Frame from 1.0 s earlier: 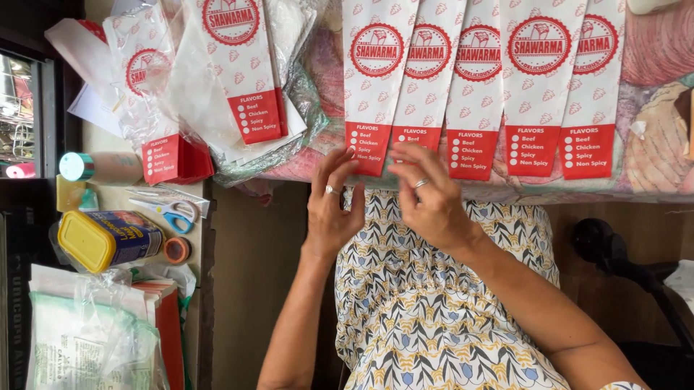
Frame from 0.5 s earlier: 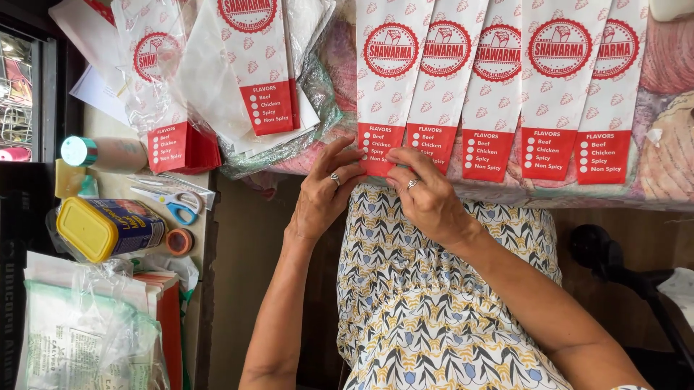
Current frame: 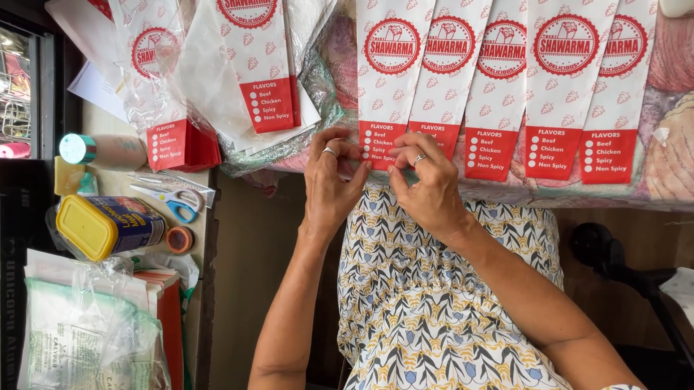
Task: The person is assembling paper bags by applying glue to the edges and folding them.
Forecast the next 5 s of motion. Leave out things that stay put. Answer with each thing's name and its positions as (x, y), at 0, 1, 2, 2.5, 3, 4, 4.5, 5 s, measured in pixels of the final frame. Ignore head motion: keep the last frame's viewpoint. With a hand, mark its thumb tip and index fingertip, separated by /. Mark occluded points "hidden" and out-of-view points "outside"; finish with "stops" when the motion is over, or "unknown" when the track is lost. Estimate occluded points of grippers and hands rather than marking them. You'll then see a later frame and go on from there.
red and white shawarma paper bag: (390, 71) (391, 70) (394, 75) (394, 75) (394, 75) (394, 75) (392, 60) (432, 76)
red and white shawarma paper bag: (445, 71) (445, 71) (445, 71) (445, 71) (445, 71) (445, 71) (445, 71) (462, 68)
red and white shawarma paper bag: (562, 71) (562, 71) (562, 71) (562, 71) (562, 71) (562, 71) (562, 71) (502, 62)
red and white shawarma paper bag: (618, 74) (618, 74) (618, 74) (618, 74) (618, 74) (618, 74) (619, 77) (539, 80)
left hand: (368, 162)/(357, 158) (368, 156)/(353, 137) (482, 173)/(495, 165) outside outside outside (458, 67)/(422, 33) (485, 64)/(430, 35)
right hand: (391, 163)/(399, 168) (381, 162)/(390, 157) outside outside outside outside (613, 118)/(664, 77) (506, 120)/(563, 73)

